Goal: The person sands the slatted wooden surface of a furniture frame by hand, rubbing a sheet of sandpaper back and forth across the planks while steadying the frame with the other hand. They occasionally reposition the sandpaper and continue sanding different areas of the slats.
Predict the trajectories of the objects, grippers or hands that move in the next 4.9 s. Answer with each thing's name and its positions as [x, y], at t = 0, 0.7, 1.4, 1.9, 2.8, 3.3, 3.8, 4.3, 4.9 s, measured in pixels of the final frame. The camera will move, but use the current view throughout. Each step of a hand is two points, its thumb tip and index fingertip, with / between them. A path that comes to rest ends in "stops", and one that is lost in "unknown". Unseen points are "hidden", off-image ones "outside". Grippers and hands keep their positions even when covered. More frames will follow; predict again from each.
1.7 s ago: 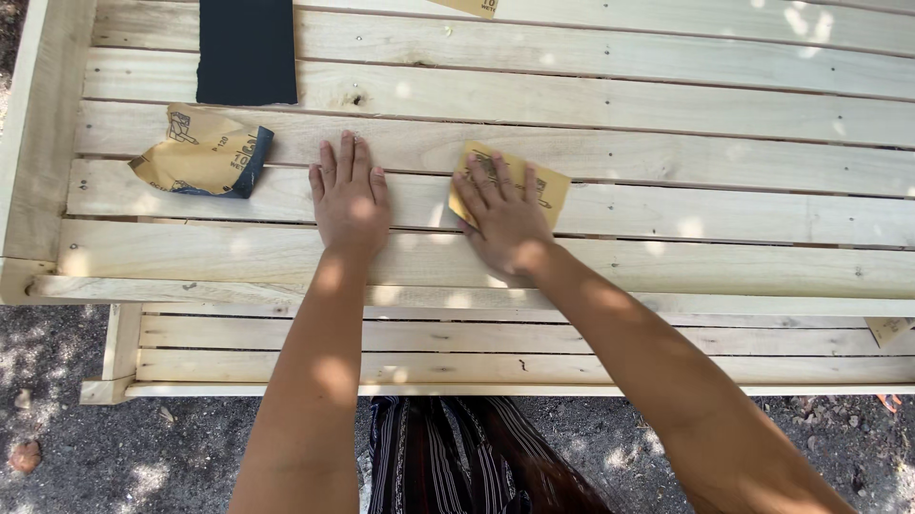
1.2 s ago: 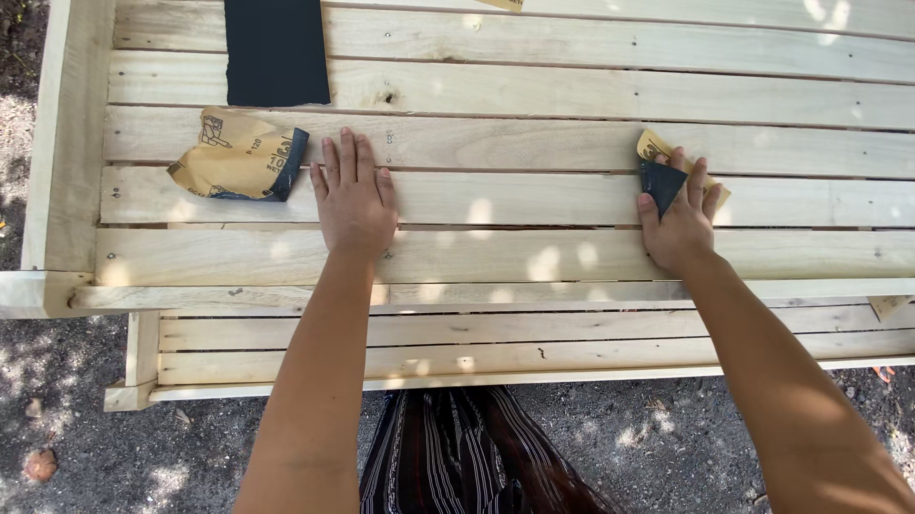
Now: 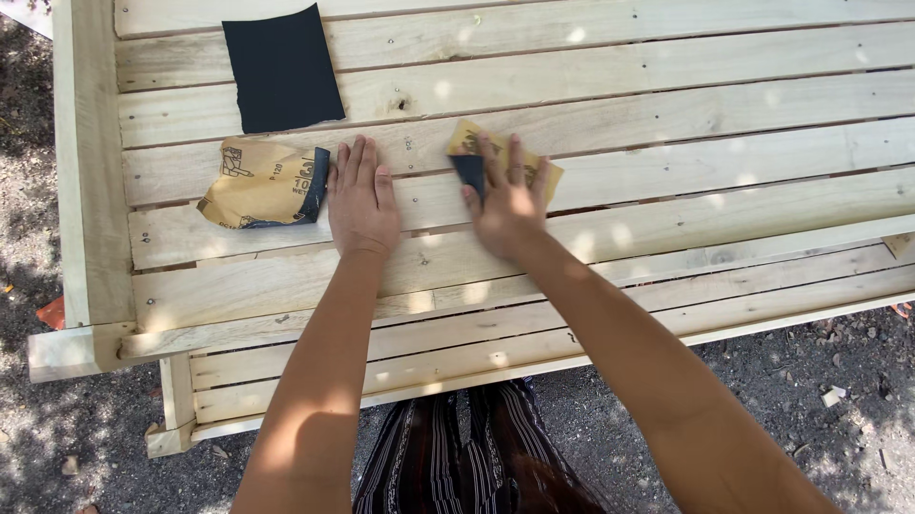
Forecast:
tan-backed sandpaper sheet: [502, 164] [495, 167] [495, 172] [501, 178] [465, 188] [556, 158] [508, 177] [473, 143] [469, 166]
left hand: [383, 167]/[369, 138] [380, 167]/[369, 139] [384, 169]/[372, 142] [386, 167]/[373, 141] [385, 169]/[371, 141] [393, 172]/[375, 143] [403, 154]/[380, 119] [402, 138]/[381, 103] [390, 136]/[377, 104]
right hand: [469, 188]/[474, 150] [467, 192]/[471, 156] [453, 190]/[460, 152] [451, 196]/[458, 155] [421, 202]/[440, 160] [501, 162]/[521, 119] [464, 199]/[468, 155] [422, 171]/[414, 131] [422, 194]/[409, 158]

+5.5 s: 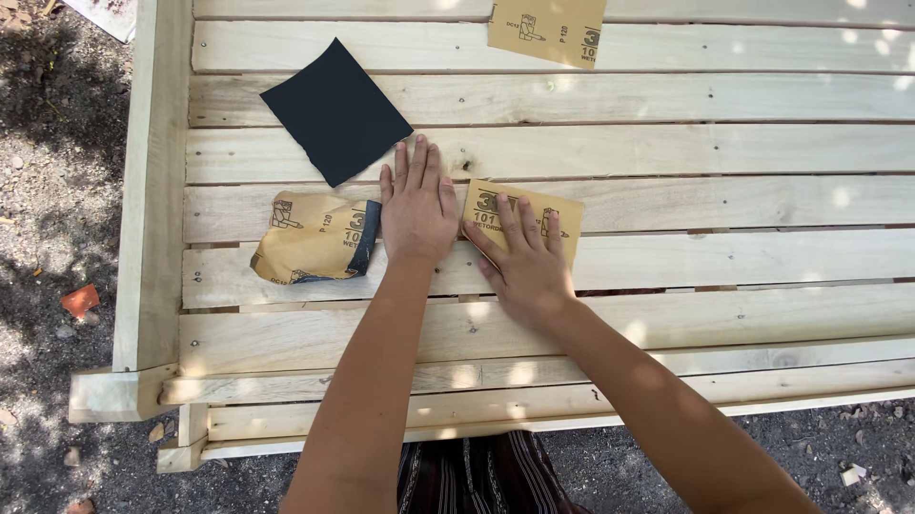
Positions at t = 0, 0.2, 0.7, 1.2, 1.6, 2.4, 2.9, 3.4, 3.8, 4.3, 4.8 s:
tan-backed sandpaper sheet: [522, 230] [521, 182] [530, 225] [525, 232] [508, 149] [526, 210] [523, 173] [572, 116] [530, 204] [520, 209] [526, 216]
right hand: [478, 258]/[469, 218] [463, 189]/[469, 145] [475, 247]/[473, 202] [472, 252]/[467, 209] [448, 155]/[468, 108] [469, 231]/[473, 183] [457, 172]/[455, 126] [532, 135]/[559, 87] [474, 221]/[481, 176] [465, 237]/[463, 191] [472, 241]/[480, 192]

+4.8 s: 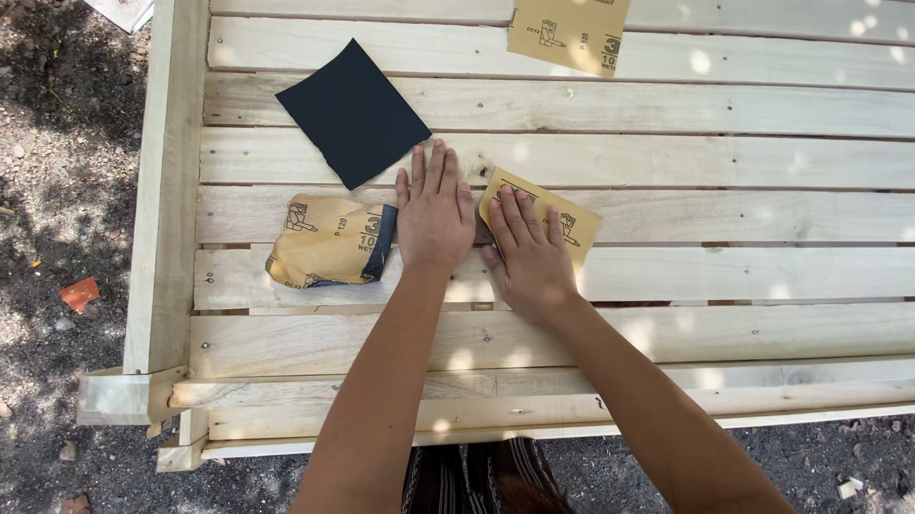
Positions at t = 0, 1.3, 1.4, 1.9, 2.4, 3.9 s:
tan-backed sandpaper sheet: [539, 224] [534, 190] [526, 152] [532, 201] [540, 248] [535, 194]
right hand: [484, 247]/[493, 198] [472, 198]/[491, 150] [462, 151]/[487, 104] [469, 207]/[491, 153] [475, 268]/[486, 214] [470, 199]/[490, 151]

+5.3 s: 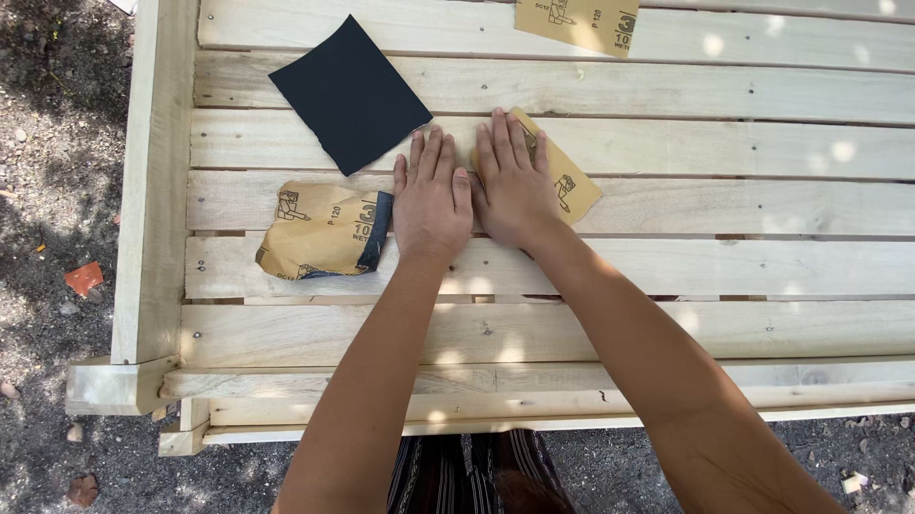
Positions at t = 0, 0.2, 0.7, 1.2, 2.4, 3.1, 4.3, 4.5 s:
tan-backed sandpaper sheet: [536, 170] [530, 123] [544, 149] [558, 237] [560, 176] [564, 184] [529, 109] [541, 192]
right hand: [468, 170]/[485, 119] [457, 117]/[480, 66] [475, 145]/[493, 93] [490, 260]/[501, 204] [498, 190]/[517, 137] [503, 206]/[500, 161] [458, 118]/[481, 64] [479, 218]/[491, 160]

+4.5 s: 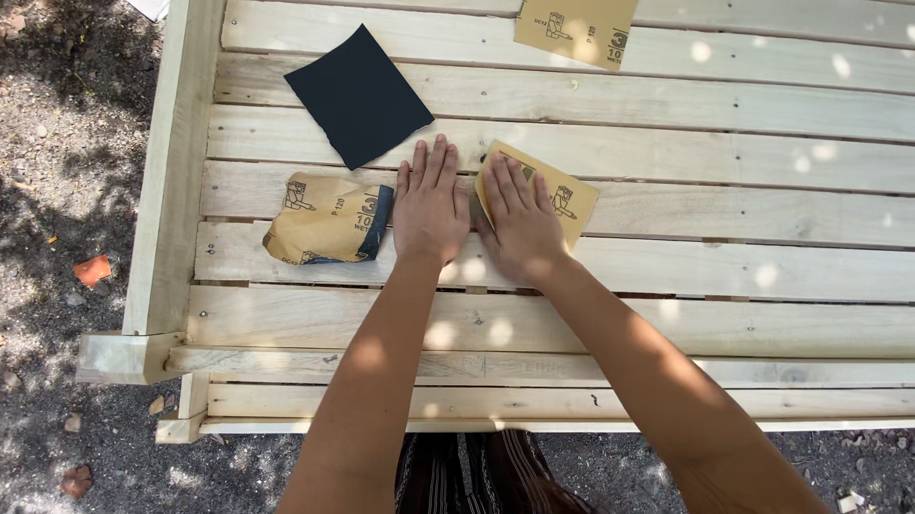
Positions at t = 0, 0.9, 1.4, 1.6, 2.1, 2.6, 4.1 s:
tan-backed sandpaper sheet: [536, 197] [550, 246] [545, 220] [554, 238] [548, 204] [536, 119] [542, 151]
right hand: [476, 220]/[489, 165] [494, 271]/[497, 219] [482, 233]/[492, 180] [487, 245]/[501, 192] [479, 216]/[483, 167] [470, 113]/[493, 67] [479, 152]/[497, 104]

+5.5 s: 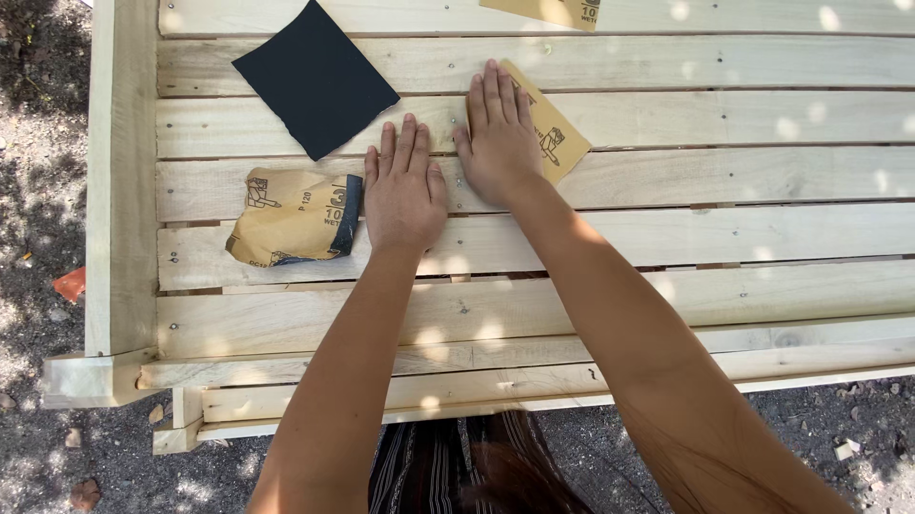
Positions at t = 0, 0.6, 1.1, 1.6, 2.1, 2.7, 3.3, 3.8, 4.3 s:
tan-backed sandpaper sheet: [528, 128] [532, 107] [567, 175] [561, 213] [559, 128] [554, 88] [542, 130] [524, 199] [521, 191]
right hand: [452, 121]/[477, 67] [463, 97]/[475, 47] [500, 176]/[511, 126] [503, 233]/[496, 187] [485, 124]/[488, 78] [478, 59]/[511, 12] [469, 100]/[489, 50] [456, 221]/[445, 176] [458, 217]/[467, 161]

